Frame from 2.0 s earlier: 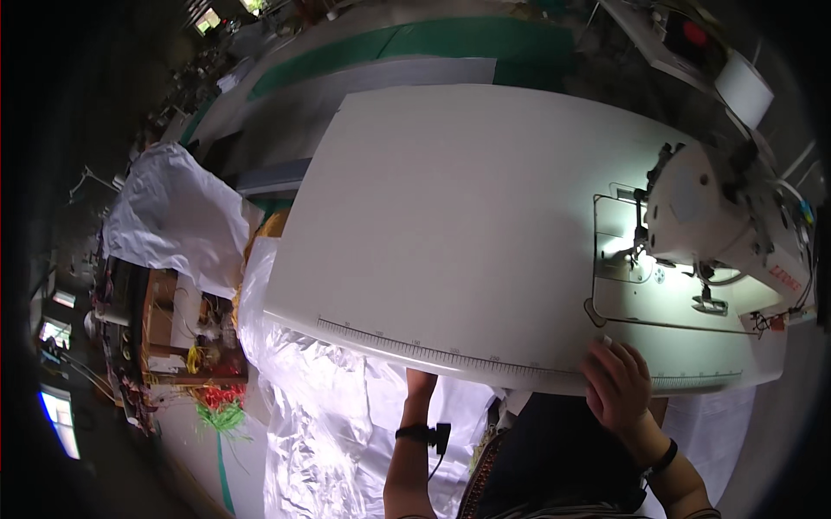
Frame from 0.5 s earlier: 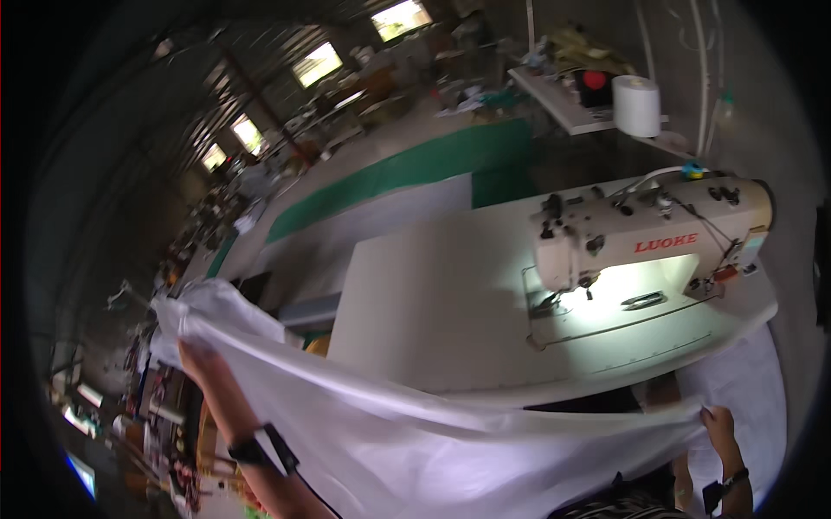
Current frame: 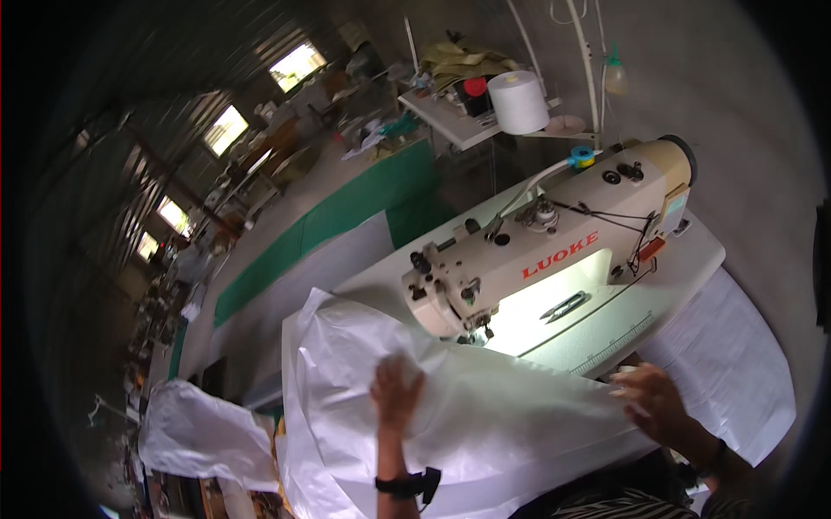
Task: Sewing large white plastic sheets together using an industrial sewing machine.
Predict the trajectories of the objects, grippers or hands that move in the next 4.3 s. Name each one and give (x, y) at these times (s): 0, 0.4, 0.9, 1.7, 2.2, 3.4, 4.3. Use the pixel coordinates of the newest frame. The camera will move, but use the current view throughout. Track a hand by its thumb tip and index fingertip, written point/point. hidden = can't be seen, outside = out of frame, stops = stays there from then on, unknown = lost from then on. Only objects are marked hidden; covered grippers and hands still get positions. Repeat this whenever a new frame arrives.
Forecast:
white woven plastic sheet: (448, 422) (447, 461) (453, 451) (430, 461) (447, 463) (426, 444) (426, 444)
left hand: (421, 372)/(392, 350) (453, 395)/(428, 371) (427, 397)/(406, 380) (336, 410)/(324, 401) (422, 498)/(430, 499) (262, 480)/(260, 481) (256, 445)/(247, 446)
right hand: (625, 415)/(620, 395) (561, 440)/(540, 424) (493, 420)/(472, 393) (449, 424)/(424, 406) (451, 414)/(424, 396) outside/(393, 499) outside

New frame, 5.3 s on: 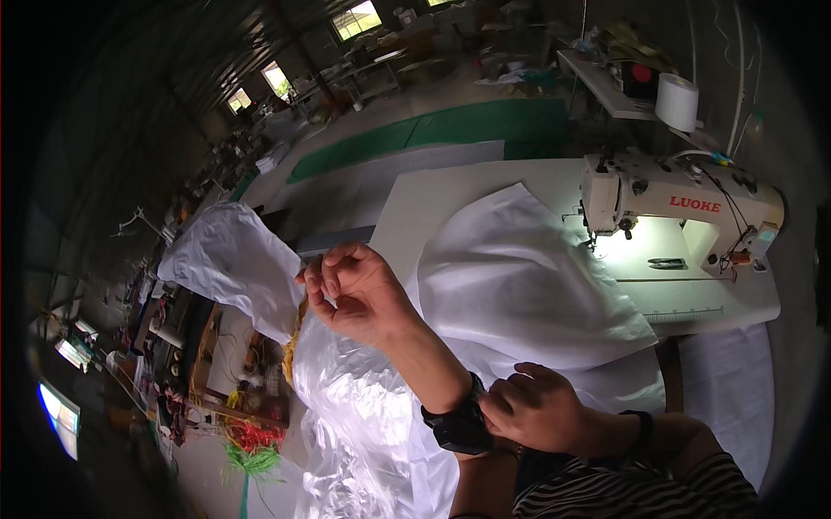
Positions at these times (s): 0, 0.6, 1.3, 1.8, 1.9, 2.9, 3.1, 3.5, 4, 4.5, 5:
left hand: (304, 285)/(299, 287) (298, 294)/(289, 294) (618, 405)/(611, 391) (630, 392)/(621, 392) (631, 396)/(622, 396) (618, 395)/(623, 377) (619, 390)/(630, 379) (616, 390)/(628, 370) (413, 391)/(409, 385) (389, 389)/(378, 386) (376, 352)/(359, 351)
right hand: (492, 414)/(497, 406) (492, 434)/(496, 417) (520, 261)/(523, 249) (549, 259)/(549, 260) (551, 262)/(551, 261) (547, 266)/(547, 267) (542, 270)/(541, 270) (535, 296)/(532, 292) (500, 288)/(483, 269) (461, 296)/(446, 270) (482, 308)/(484, 276)

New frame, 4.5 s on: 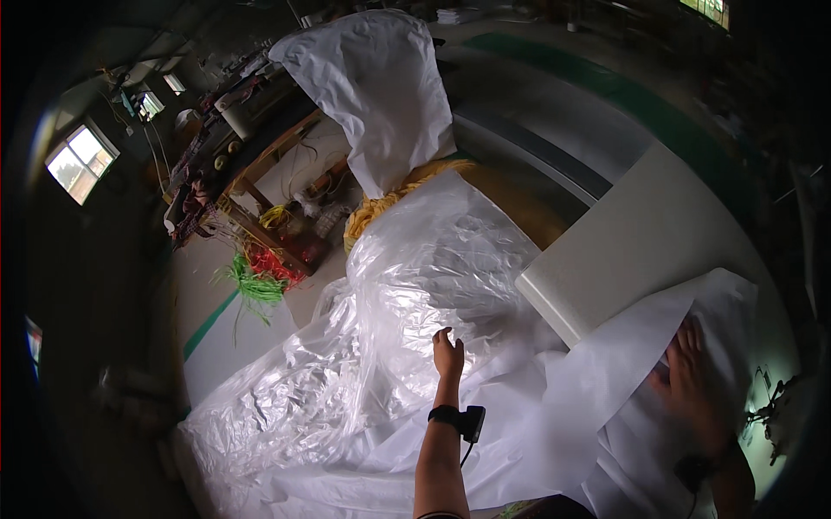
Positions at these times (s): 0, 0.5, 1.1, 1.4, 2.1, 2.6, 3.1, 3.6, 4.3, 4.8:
clear plastic film sheet: (390, 331) (390, 331) (423, 317) (421, 313) (335, 435) (426, 485) (414, 501) (512, 483) (484, 424) (411, 450)
left hand: (456, 342)/(446, 329) (469, 288)/(452, 273) (495, 253)/(486, 242) (542, 286)/(538, 267) (526, 352)/(525, 323) outside (560, 515)/(560, 505) (457, 510)/(461, 505) outside unknown
right hand: (660, 373)/(674, 331) (657, 396)/(678, 355) (627, 341)/(651, 294) (656, 384)/(665, 350) (670, 351)/(675, 314) (672, 459)/(641, 448) (713, 393)/(700, 359) (735, 402)/(730, 402) (742, 483)/(766, 428) (557, 468)/(586, 381)

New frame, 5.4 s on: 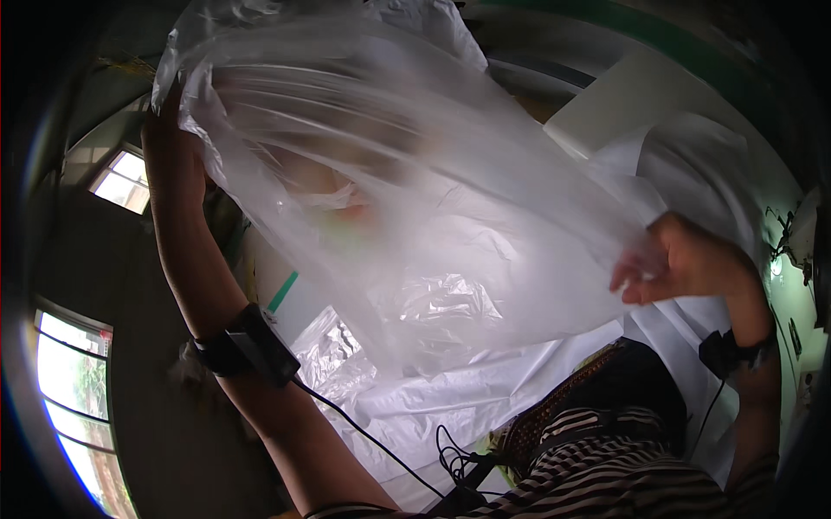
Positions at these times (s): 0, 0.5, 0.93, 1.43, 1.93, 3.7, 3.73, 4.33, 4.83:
white woven plastic sheet: (656, 208) (656, 208) (656, 208) (656, 208) (656, 208) (597, 254) (591, 254) (630, 262) (621, 211)
clear plastic film sheet: (428, 208) (434, 223) (583, 201) (700, 265) (700, 327) (743, 334) (741, 334) (715, 348) (698, 361)
left hand: (183, 81)/(191, 70) (157, 121)/(154, 103) (412, 78)/(419, 68) (690, 134)/(688, 129) (730, 246)/(728, 241) (793, 234)/(803, 234) (797, 232)/(809, 231) (763, 263)/(773, 252) (705, 304)/(731, 310)
right hand: (632, 301)/(625, 283) (724, 166)/(720, 166) (707, 399)/(692, 393) (718, 412)/(734, 402) (669, 411)/(675, 411) (687, 390)/(698, 380) (683, 387)/(687, 382) (683, 436)/(685, 426) (728, 366)/(743, 343)

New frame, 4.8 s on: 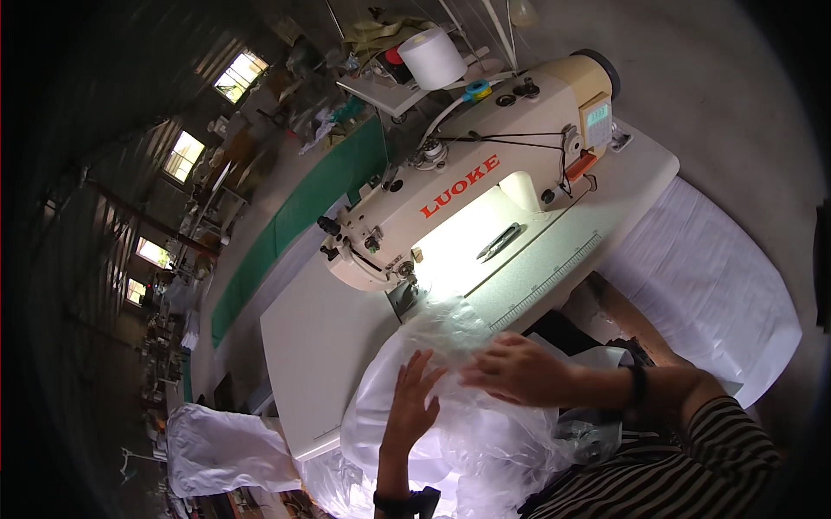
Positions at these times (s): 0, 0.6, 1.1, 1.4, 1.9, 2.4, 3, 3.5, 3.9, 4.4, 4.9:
white woven plastic sheet: (377, 415) (387, 401) (387, 396) (383, 396) (378, 392) (387, 399) (373, 402) (371, 401) (403, 399) (382, 379) (404, 379)
clear plastic film sheet: (474, 428) (480, 419) (478, 411) (472, 410) (465, 403) (467, 419) (452, 410) (451, 412) (442, 402) (451, 388) (434, 407)
left hand: (436, 398)/(446, 370) (469, 361)/(464, 330) (465, 333)/(461, 311) (455, 300)/(458, 279) (461, 309)/(468, 302) (470, 341)/(452, 311) (441, 328)/(426, 303) (431, 326)/(422, 301) (404, 353)/(384, 330) (436, 422)/(416, 404) (323, 498)/(321, 491)
right hand: (483, 398)/(464, 380) (473, 357)/(467, 320) (507, 367)/(521, 360) (502, 371)/(507, 354) (503, 376)/(492, 342) (501, 378)/(485, 349) (476, 359)/(461, 336) (471, 357)/(454, 336) (458, 340)/(442, 318) (522, 388)/(513, 358) (549, 392)/(548, 370)

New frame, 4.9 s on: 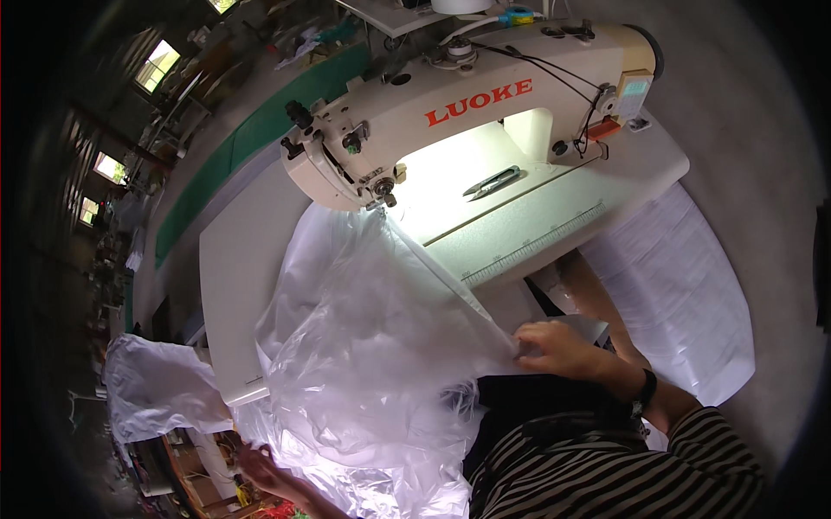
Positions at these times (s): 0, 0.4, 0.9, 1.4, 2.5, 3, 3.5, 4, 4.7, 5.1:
white woven plastic sheet: (351, 324) (374, 342) (372, 346) (380, 342) (344, 337) (338, 349) (315, 315) (302, 294) (309, 313) (313, 308)
clear plastic film sheet: (383, 363) (371, 368) (352, 370) (352, 362) (413, 350) (365, 370) (344, 344) (336, 334) (351, 353) (356, 349)
left hand: (255, 461)/(252, 450) (356, 471)/(349, 460) (281, 432)/(260, 428) (325, 430)/(319, 431) (402, 425)/(379, 425) (316, 449)/(302, 447) (239, 413)/(231, 410) (247, 362)/(227, 363) (319, 389)/(275, 361) (339, 390)/(320, 367)
right hand: (517, 364)/(517, 339) (530, 370)/(529, 353) (536, 375)/(531, 372) (533, 387)/(530, 376) (524, 386)/(511, 354) (488, 415)/(465, 378) (441, 315)/(421, 278) (454, 339)/(448, 305) (446, 387)/(433, 364) (492, 382)/(486, 364)

